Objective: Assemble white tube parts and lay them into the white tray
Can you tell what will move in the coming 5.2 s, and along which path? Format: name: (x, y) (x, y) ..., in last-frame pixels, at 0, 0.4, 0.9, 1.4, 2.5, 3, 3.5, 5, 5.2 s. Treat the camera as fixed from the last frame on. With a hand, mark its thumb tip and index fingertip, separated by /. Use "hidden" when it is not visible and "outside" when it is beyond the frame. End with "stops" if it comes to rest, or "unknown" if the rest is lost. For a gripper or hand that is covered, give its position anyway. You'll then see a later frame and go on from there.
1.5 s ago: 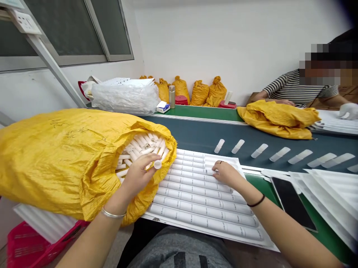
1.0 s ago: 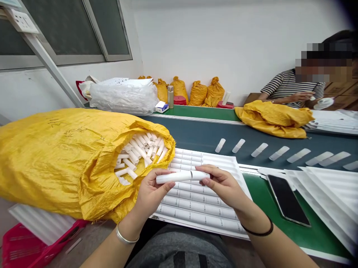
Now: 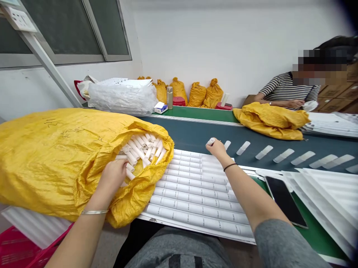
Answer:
white printed tube sleeve: (211, 141) (243, 150) stops
white printed tube sleeve: hidden (219, 181) (212, 172) (189, 182) (191, 187) (192, 184) (193, 185) (223, 147) (223, 147)
white plastic inner tube: hidden (131, 166) (164, 183) (168, 181) (174, 190) (170, 188) (178, 188) hidden hidden
left hand: (127, 165)/(130, 163) (132, 168)/(132, 164) (164, 188)/(168, 176) (169, 193)/(167, 169) (159, 197)/(170, 188) (168, 194)/(172, 183) (169, 195)/(178, 183) (136, 168)/(137, 166) (143, 164)/(143, 158)
right hand: (207, 145)/(208, 144) (218, 155)/(219, 156) (215, 177)/(212, 172) (196, 188)/(188, 177) (194, 181)/(191, 190) (197, 185)/(193, 178) (198, 179)/(196, 185) (224, 165)/(224, 167) (228, 189)/(224, 188)

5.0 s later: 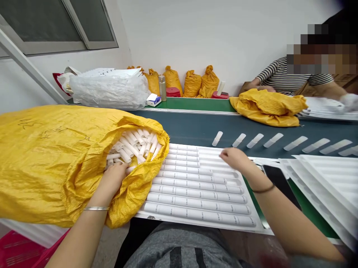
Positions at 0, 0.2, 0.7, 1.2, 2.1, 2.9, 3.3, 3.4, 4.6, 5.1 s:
white printed tube sleeve: (219, 179) (220, 180) (194, 180) (189, 181) (177, 187) (213, 137) (226, 141) stops
white printed tube sleeve: hidden hidden hidden hidden hidden (206, 171) hidden hidden (184, 180) (180, 187)
white plastic inner tube: hidden (135, 161) (173, 180) (167, 181) (164, 186) hidden hidden hidden hidden hidden
white plastic inner tube: hidden hidden hidden hidden hidden hidden (144, 166) (147, 166) (168, 183) (170, 187)
left hand: (130, 167)/(131, 164) (136, 163)/(136, 156) (170, 190)/(176, 177) (159, 188)/(165, 176) (161, 194)/(166, 181) (122, 168)/(126, 164) (151, 167)/(150, 159) (153, 169)/(151, 161) (163, 190)/(168, 176) (162, 193)/(172, 181)
right hand: (221, 157)/(222, 159) (226, 181)/(222, 179) (198, 185)/(190, 176) (195, 181)/(191, 171) (191, 193)/(185, 173) (209, 142)/(215, 141) unknown

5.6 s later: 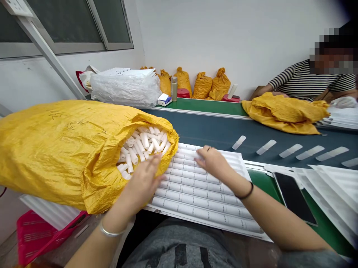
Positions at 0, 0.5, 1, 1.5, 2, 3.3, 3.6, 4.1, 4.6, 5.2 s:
white printed tube sleeve: (199, 155) (220, 138) (229, 139) stops
white printed tube sleeve: hidden (212, 179) (216, 173) (200, 174) (194, 179) (232, 141) stops
white printed tube sleeve: hidden hidden hidden hidden hidden (214, 179) (198, 169) (190, 168) (189, 172) (214, 136)
white plastic inner tube: hidden hidden (162, 165) (175, 177) (176, 183) hidden hidden hidden hidden hidden
white plastic inner tube: hidden hidden hidden hidden hidden (143, 154) (169, 169) (169, 172) (172, 176) hidden
left hand: (160, 174)/(159, 158) (130, 168)/(129, 168) (163, 169)/(158, 159) (172, 184)/(174, 172) (174, 190)/(183, 176) (144, 156)/(144, 150) (167, 172)/(166, 163) (172, 181)/(170, 159) (168, 182)/(173, 171) (130, 162)/(133, 158)
right hand: (198, 159)/(199, 155) (217, 145)/(222, 146) (217, 179)/(214, 174) (206, 180)/(199, 171) (198, 181)/(191, 175) (222, 189)/(218, 187) (207, 179)/(202, 171) (199, 175)/(192, 166) (197, 177)/(192, 170) (210, 141)/(213, 141)

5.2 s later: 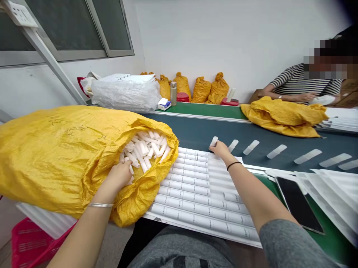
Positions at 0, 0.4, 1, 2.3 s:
white printed tube sleeve: (232, 197) (232, 197) (232, 197) (194, 183)
white plastic inner tube: hidden (135, 157) (160, 173) (161, 174)
left hand: (130, 168)/(133, 164) (138, 163)/(137, 158) (157, 177)/(158, 168) (159, 178)/(162, 170)
right hand: (211, 145)/(213, 145) (207, 151)/(210, 151) (202, 154)/(203, 152) (197, 190)/(190, 183)

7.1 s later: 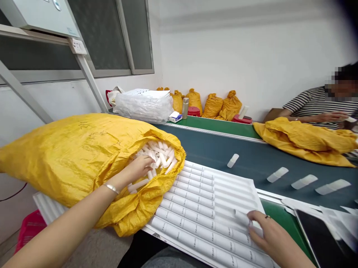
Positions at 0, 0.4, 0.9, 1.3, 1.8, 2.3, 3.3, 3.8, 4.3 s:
white printed tube sleeve: (242, 217) (225, 200) (213, 200) (199, 203) (191, 198) (231, 159) (247, 169) stops
white printed tube sleeve: hidden hidden hidden hidden hidden hidden (200, 201) (207, 198) (209, 196)
white plastic inner tube: (151, 163) (191, 195) (186, 201) (182, 203) (180, 204) hidden hidden hidden hidden
white plastic inner tube: hidden hidden hidden hidden hidden hidden (172, 189) (183, 198) (191, 196)
left hand: (152, 168)/(154, 166) (190, 198)/(187, 189) (183, 206)/(188, 195) (181, 210)/(187, 197) (181, 211)/(181, 187) (140, 183)/(140, 187) (177, 195)/(172, 184) (185, 205)/(188, 192) (186, 202)/(194, 192)
right hand: (252, 225)/(250, 220) (227, 205)/(221, 194) (225, 207)/(214, 196) (214, 210)/(206, 197) (202, 197)/(199, 187) (228, 163)/(233, 165) (200, 202)/(196, 194) (215, 207)/(207, 194) (213, 197)/(208, 190)

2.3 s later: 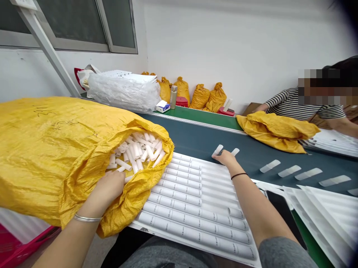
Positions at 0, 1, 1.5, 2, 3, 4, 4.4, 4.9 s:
white printed tube sleeve: (218, 150) (244, 166) stops
white printed tube sleeve: hidden (189, 195) (197, 192) (198, 189) (192, 195) (228, 157) stops
white printed tube sleeve: (237, 213) (237, 213) (237, 213) (237, 213) (237, 213) (237, 213) (242, 201) (199, 199)
white plastic inner tube: hidden (161, 187) (172, 193) (181, 192) (178, 195) hidden hidden hidden
white plastic inner tube: hidden hidden hidden hidden hidden (149, 174) (179, 188) (176, 201)
left hand: (124, 179)/(124, 184) (166, 193)/(160, 181) (175, 201)/(177, 187) (175, 198)/(184, 187) (177, 202)/(184, 189) (146, 177)/(150, 164) (179, 196)/(183, 185) (179, 210)/(185, 188)
right hand: (214, 154)/(218, 156) (190, 197)/(186, 188) (204, 200)/(197, 189) (202, 190)/(197, 183) (196, 202)/(189, 190) (237, 199)/(233, 198) (242, 207)/(241, 200) (209, 206)/(200, 196)

